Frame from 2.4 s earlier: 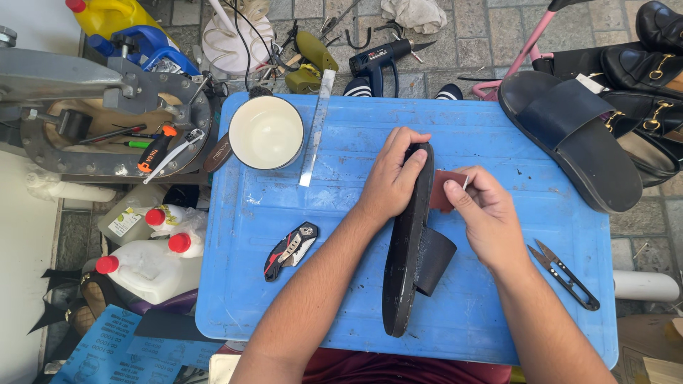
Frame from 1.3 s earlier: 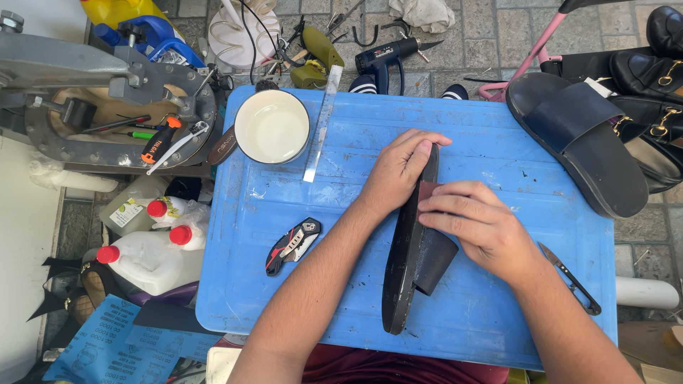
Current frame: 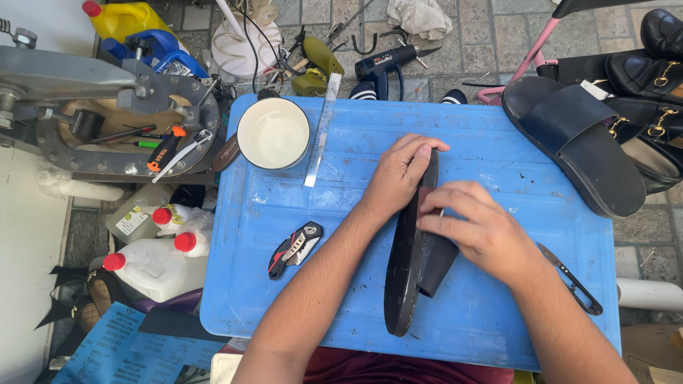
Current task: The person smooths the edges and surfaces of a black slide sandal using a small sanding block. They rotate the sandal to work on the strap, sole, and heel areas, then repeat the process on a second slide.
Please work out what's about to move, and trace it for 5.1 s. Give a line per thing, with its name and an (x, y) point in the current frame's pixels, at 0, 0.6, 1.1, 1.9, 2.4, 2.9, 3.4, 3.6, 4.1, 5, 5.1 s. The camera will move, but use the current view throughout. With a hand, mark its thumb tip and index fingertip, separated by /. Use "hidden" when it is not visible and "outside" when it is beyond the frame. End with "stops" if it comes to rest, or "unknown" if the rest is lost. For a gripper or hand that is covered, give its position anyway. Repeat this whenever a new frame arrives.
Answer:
small reddish-brown sanding block: (426, 198) (423, 215) (433, 199) (441, 194) (432, 207) (460, 178) (467, 172) (454, 176) (453, 167) stops
left hand: (427, 146)/(441, 148) (428, 144)/(442, 148) (427, 147)/(441, 149) (429, 148)/(444, 150) (429, 148)/(446, 150) (427, 145)/(443, 142) (419, 191)/(437, 146) (423, 192)/(439, 146) (424, 198)/(441, 146) (420, 191)/(441, 142) (423, 190)/(436, 136)
right hand: (442, 230)/(420, 222) (446, 240)/(421, 232) (445, 232)/(421, 223) (450, 226)/(427, 214) (448, 237)/(425, 228) (458, 202)/(449, 196) (461, 191)/(462, 183) (453, 195)/(451, 184) (451, 196)/(438, 186) (455, 182)/(441, 175) (449, 186)/(440, 178)

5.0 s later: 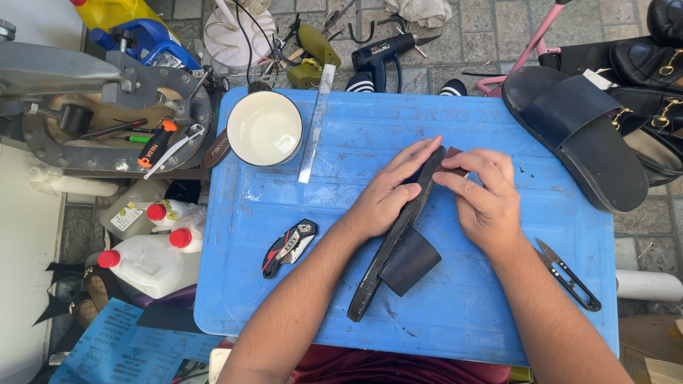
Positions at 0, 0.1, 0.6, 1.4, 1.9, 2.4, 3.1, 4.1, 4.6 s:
black slide sandal: (400, 235) (401, 237) (405, 213) (402, 196) (403, 196) (405, 197) (404, 199) (428, 195) (428, 200)
small reddish-brown sanding block: (454, 161) (453, 164) (470, 153) hidden hidden (497, 142) (474, 154) (510, 212) (497, 216)
left hand: (416, 191)/(438, 141) (419, 191)/(433, 135) (402, 249)/(405, 178) (403, 235)/(410, 163) (403, 235)/(409, 164) (405, 237)/(414, 167) (405, 236)/(413, 168) (446, 183)/(459, 163) (417, 193)/(436, 148)
right hand: (452, 182)/(437, 175) (446, 186)/(437, 178) (453, 174)/(451, 162) (439, 184)/(433, 172) (440, 188)/(429, 175) (475, 160)/(471, 152) (460, 175)/(452, 166) (512, 203)/(507, 203) (490, 222)/(493, 215)

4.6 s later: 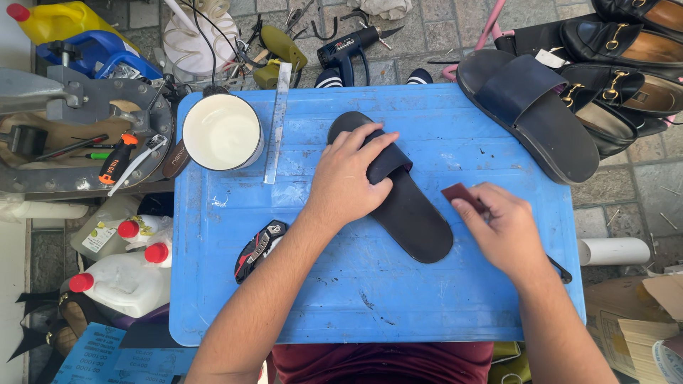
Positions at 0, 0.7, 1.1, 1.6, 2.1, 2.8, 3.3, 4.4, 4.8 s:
black slide sandal: (394, 189) (392, 187) (391, 189) (391, 188) (391, 187) (389, 187) (387, 185) (381, 166) (382, 165)
small reddish-brown sanding block: (462, 197) (456, 220) (448, 214) (447, 209) (434, 196) (442, 208) (425, 188) (429, 182) (431, 183)
left hand: (383, 184)/(396, 136) (406, 211)/(386, 141) (407, 210)/(388, 141) (407, 208)/(386, 140) (407, 209)/(386, 141) (405, 207)/(385, 139) (401, 206)/(383, 138) (397, 183)/(382, 123) (398, 181)/(380, 120)
right hand: (456, 204)/(459, 197) (451, 225)/(457, 220) (445, 217)/(447, 211) (442, 213)/(445, 207) (431, 202)/(433, 194) (439, 212)/(441, 205) (423, 193)/(420, 183) (425, 186)/(426, 181) (428, 188)/(429, 184)

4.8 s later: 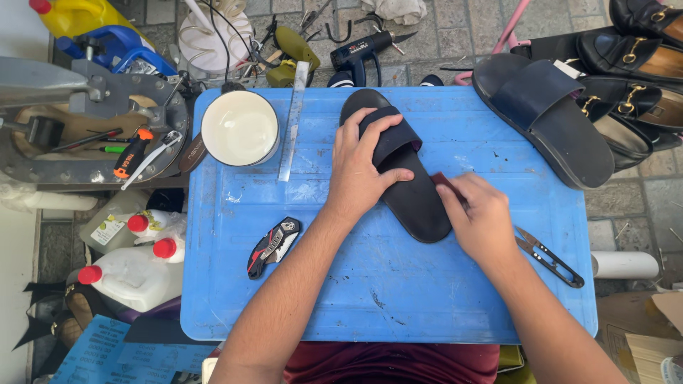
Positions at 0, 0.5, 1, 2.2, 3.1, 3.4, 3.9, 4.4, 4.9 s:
small reddish-brown sanding block: (445, 185) (431, 159) (455, 197) (464, 207) (467, 215) (435, 164) (464, 205) (459, 196) (452, 184)
right hand: (443, 189)/(443, 186) (428, 167)/(429, 163) (450, 200)/(453, 197) (457, 210)/(460, 208) (460, 218)/(463, 215) (433, 168)/(436, 165) (458, 208)/(454, 207) (453, 203)/(452, 204) (446, 191)/(445, 192)

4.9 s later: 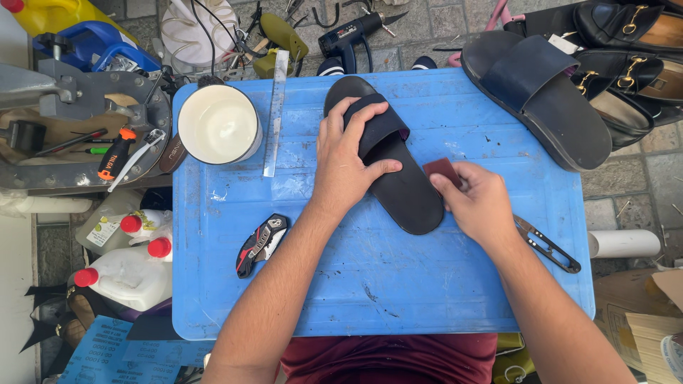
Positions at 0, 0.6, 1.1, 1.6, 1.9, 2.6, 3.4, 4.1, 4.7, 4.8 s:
black slide sandal: (386, 154) (385, 153) (385, 153) (382, 154) (387, 153) (401, 151) (396, 150) stops
small reddish-brown sanding block: (442, 173) (457, 198) (441, 174) (429, 156) (446, 188) (503, 187) (488, 193) hidden hidden hidden
left hand: (401, 173)/(383, 107) (401, 173)/(382, 107) (401, 173)/(381, 107) (401, 172)/(382, 106) (380, 133)/(358, 103) (395, 166)/(355, 111) (423, 181)/(384, 125) (425, 189)/(392, 124) stops
right hand: (435, 180)/(435, 181) (452, 204)/(450, 196) (433, 180)/(435, 173) (420, 159)/(423, 150) (443, 174)/(441, 178) (451, 183)/(495, 178) (446, 200)/(483, 183) (447, 185)/(449, 184) (449, 187)/(452, 178) (453, 186)/(460, 182)

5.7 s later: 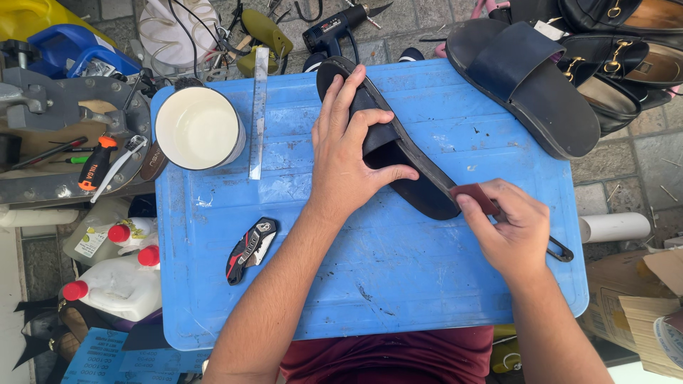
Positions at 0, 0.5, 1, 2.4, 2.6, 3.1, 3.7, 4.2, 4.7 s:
black slide sandal: (391, 143) (389, 143) (390, 145) (384, 166) (381, 174) (380, 166) stops
small reddish-brown sanding block: (475, 198) (476, 200) (477, 205) (469, 167) (463, 153) (449, 120) (426, 134) (418, 146) (417, 148)
left hand: (419, 181)/(388, 121) (418, 179)/(388, 122) (417, 179)/(386, 123) (397, 192)/(372, 145) (409, 204)/(368, 154) (417, 192)/(367, 144) (417, 191)/(369, 144) (417, 191)/(370, 144) (417, 208)/(371, 143)
right hand: (458, 196)/(458, 189) (459, 195)/(461, 190) (464, 199)/(466, 193) (468, 171)/(470, 151) (459, 164)/(468, 145) (453, 127)/(449, 115) (427, 142)/(426, 133) (416, 153)/(413, 144) (413, 156)/(410, 148)

